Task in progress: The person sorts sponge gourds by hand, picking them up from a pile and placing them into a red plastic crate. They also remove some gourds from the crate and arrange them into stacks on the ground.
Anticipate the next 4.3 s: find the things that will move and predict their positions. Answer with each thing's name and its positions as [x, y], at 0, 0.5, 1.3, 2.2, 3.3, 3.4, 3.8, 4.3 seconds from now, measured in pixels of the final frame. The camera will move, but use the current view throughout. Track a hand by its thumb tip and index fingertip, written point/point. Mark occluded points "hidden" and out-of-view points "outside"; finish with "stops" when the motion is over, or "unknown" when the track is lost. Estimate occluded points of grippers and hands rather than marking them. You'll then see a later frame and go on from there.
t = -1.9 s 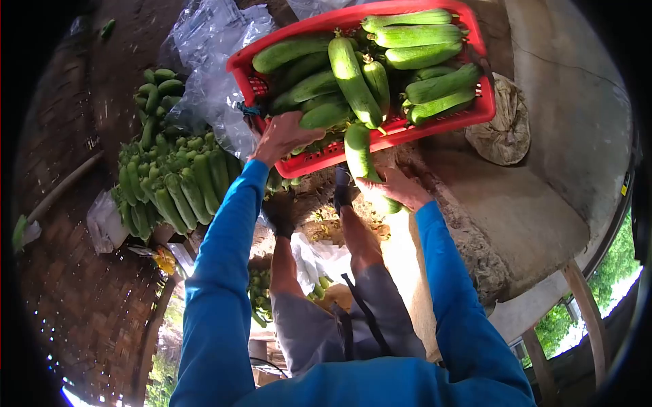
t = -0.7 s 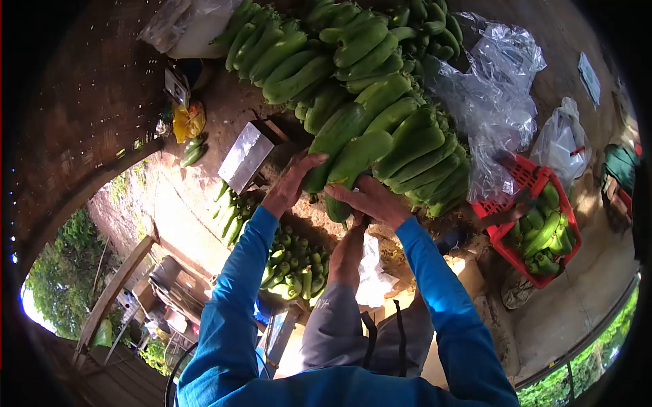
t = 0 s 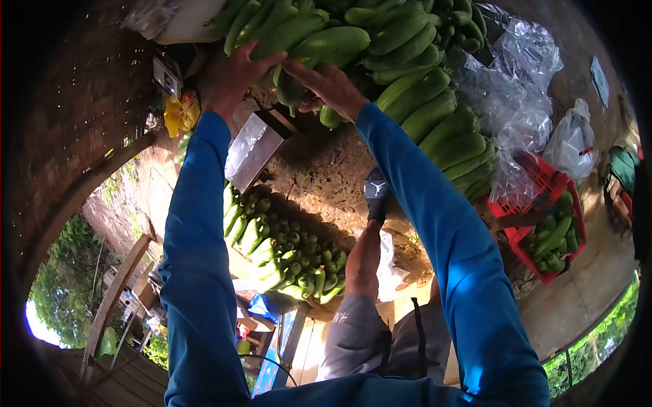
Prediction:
dark green sponge gourd: [285, 36] [294, 37] [398, 30] stops
thick waisted sponge gourd: hidden hidden hidden [560, 235] [552, 244] [546, 249] [505, 260] [484, 203]
long light green sponge gourd: [555, 236] [555, 236] [555, 236] [559, 234] [549, 265] [548, 265] [525, 269] [496, 266]
left hand: [287, 49]/[274, 35] [292, 52]/[275, 28] [340, 150]/[339, 142] [558, 236]/[563, 229] [552, 252]/[544, 242] [544, 257]/[537, 248] [502, 269]/[495, 256] [478, 222]/[462, 195]
right hand: [289, 64]/[288, 64] [296, 69]/[318, 95] [383, 217]/[384, 221] [547, 248]/[557, 248] [545, 278]/[541, 270] [542, 280]/[541, 271] [520, 289]/[519, 275] [493, 289]/[488, 277]

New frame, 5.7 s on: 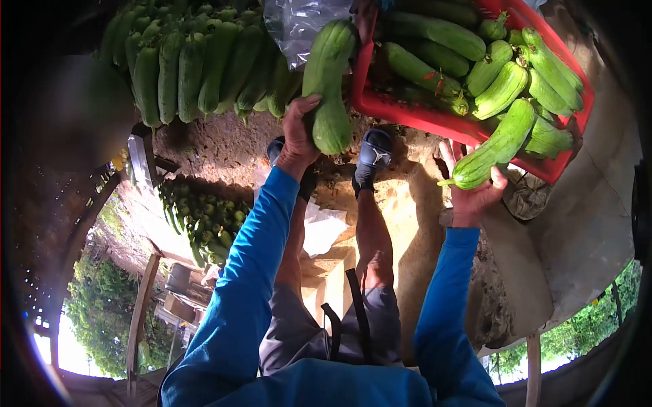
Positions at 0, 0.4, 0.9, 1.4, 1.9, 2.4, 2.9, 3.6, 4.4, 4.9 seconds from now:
thick waisted sponge gourd: [326, 83] [330, 64] [332, 53] [345, 96] [352, 122] [373, 97] stops
long light green sponge gourd: [499, 144] [501, 137] [498, 131] [490, 99] [452, 147] [389, 157] [313, 156] [217, 243] [206, 262] [224, 247]
left hand: [309, 95]/[324, 89] [332, 75]/[342, 61] [340, 43]/[351, 32] outside [361, 121]/[350, 115] [350, 156]/[354, 155] [304, 151]/[320, 152] [212, 242]/[219, 235] [206, 275]/[215, 269] [245, 256]/[252, 259]
right hand: [494, 169]/[485, 137] [498, 157]/[491, 131] [500, 148]/[491, 125] [503, 108]/[494, 83] [426, 180]/[433, 151] [383, 188]/[392, 174] [384, 100]/[396, 109] [340, 123]/[354, 128] [313, 160]/[336, 159] [314, 175]/[318, 177]

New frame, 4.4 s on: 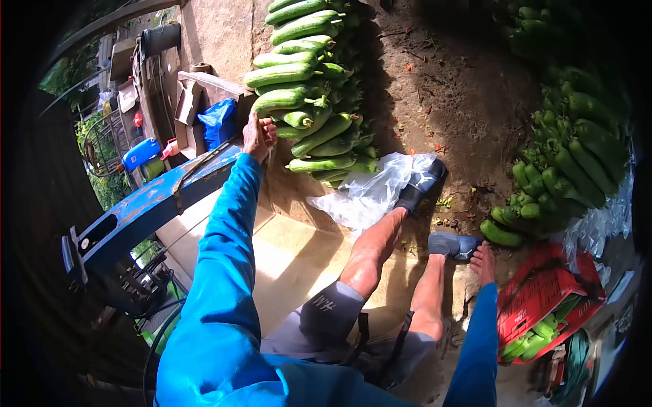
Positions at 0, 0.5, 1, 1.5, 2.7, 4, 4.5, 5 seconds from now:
long light green sponge gourd: [279, 101] [339, 138] hidden hidden hidden hidden hidden hidden
slim green sponge gourd: [543, 306] [543, 306] [543, 306] [556, 309] [510, 260] [524, 261] stops
slim dark green sponge gourd: [559, 316] [559, 316] [559, 316] [571, 305] [502, 283] [513, 257] stops
straight green sponge gourd: hidden hidden hidden hidden [563, 304] [563, 304] [565, 309] [537, 357]
left hand: [252, 108]/[269, 118] [344, 179]/[340, 187] [516, 297]/[516, 292] [555, 310]/[567, 307] [519, 260]/[503, 255] [536, 313]/[538, 307] [569, 297]/[575, 297] [553, 305]/[563, 293]
right hand: [485, 239]/[478, 245] [479, 248]/[470, 243] [516, 307]/[516, 305] [563, 318]/[567, 322] [500, 285]/[494, 277] [523, 296]/[516, 287] [561, 303]/[568, 306] [538, 361]/[541, 349]

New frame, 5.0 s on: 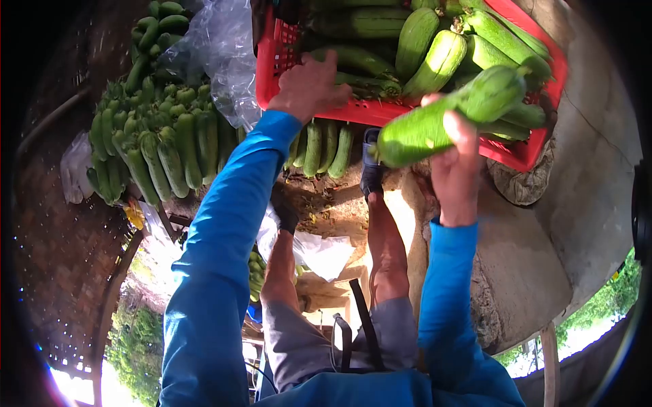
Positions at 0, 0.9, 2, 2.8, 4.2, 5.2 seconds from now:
straight green sponge gourd: [448, 118] [357, 203] [335, 151] stops
thin green sponge gourd: [362, 83] [197, 65] [316, 144] [316, 144] hidden hidden
bent green sponge gourd: [359, 59] [359, 59] [359, 59] [360, 61] [298, 144] hidden
pale green sponge gourd: [436, 65] [436, 65] [436, 65] [436, 65] [429, 56] [455, 66]
plump ridged sponge gourd: [415, 42] [415, 42] [415, 42] [415, 42] [415, 42] [413, 69]
left hand: [343, 83]/[327, 57] [169, 80]/[175, 84] [338, 168]/[338, 161] [347, 79]/[335, 50] [303, 165]/[286, 157] [411, 44]/[417, 39]
right hand: [457, 116]/[439, 93] [353, 200]/[354, 198] [342, 169]/[346, 161] [403, 91]/[410, 94] [405, 92]/[416, 84] [446, 78]/[451, 61]

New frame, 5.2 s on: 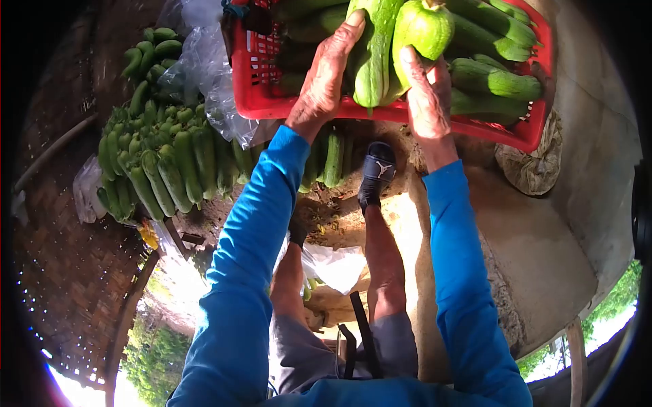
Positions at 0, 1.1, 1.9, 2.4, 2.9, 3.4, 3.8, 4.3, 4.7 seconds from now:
pale green sponge gourd: [420, 38] [354, 168] [358, 164] stops
plump ridged sponge gourd: [374, 49] [240, 199] [108, 184] [102, 183] [105, 153] hidden hidden hidden hidden
small green sponge gourd: hidden hidden hidden hidden hidden [376, 53] [393, 39] [389, 38] [353, 35]
pale club-shaped sponge gourd: hidden hidden hidden hidden hidden [400, 57] [420, 45] [408, 41] [392, 45]
left hand: [359, 21]/[373, 19] [228, 194]/[247, 196] [100, 175]/[102, 174] [95, 176]/[99, 177] [117, 160]/[113, 158] [156, 136]/[160, 122] [389, 48]/[376, 42] [401, 46]/[388, 44] [367, 33]/[358, 9]
right hand: [405, 48]/[412, 32] [344, 157]/[358, 157] [357, 180]/[362, 176] [351, 190]/[357, 188] [343, 194]/[344, 190] [339, 174]/[340, 163] [387, 68]/[412, 51] [390, 50]/[394, 63] [420, 33]/[400, 38]

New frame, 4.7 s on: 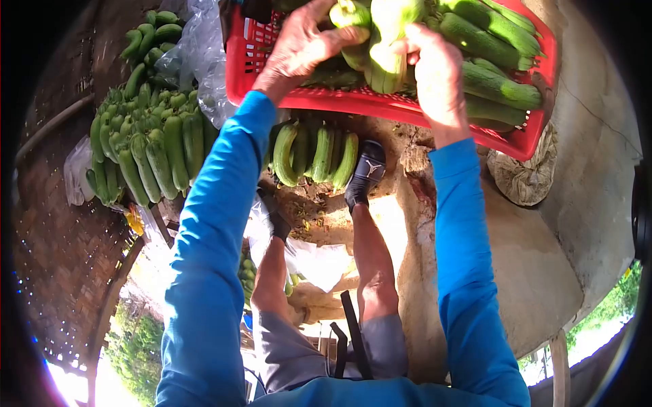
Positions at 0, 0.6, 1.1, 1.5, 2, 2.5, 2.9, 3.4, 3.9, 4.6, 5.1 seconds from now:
small green sponge gourd: [351, 27] [279, 190] [311, 158] stops
pale club-shaped sponge gourd: [390, 41] [310, 209] [340, 165] stops
long ridged sponge gourd: [499, 86] [499, 86] [499, 86] [499, 86] [495, 90] [449, 72] [259, 206] [251, 323] [264, 316] [301, 299] [302, 276]
medium green sponge gourd: [493, 111] [493, 111] [493, 111] [493, 111] [493, 111] [482, 108] [465, 103] [462, 85] [458, 70] [449, 47] [453, 57]
left hand: [364, 25]/[359, 2] [273, 152]/[282, 141] [314, 149]/[305, 143] [306, 178]/[305, 175] [506, 93]/[479, 56] [454, 55]/[446, 66] [219, 235]/[242, 213] [245, 329]/[255, 328] [256, 319]/[264, 317] [295, 303]/[302, 299] [302, 279]/[313, 278]
right hand: [420, 29]/[398, 34] [336, 186]/[317, 193] [343, 154]/[339, 153] [348, 163]/[347, 162] [510, 125]/[506, 118] [494, 98]/[489, 101] [460, 95]/[481, 91] [450, 90]/[456, 67] [474, 100]/[450, 70] [447, 77]/[450, 76] [440, 68]/[451, 80]

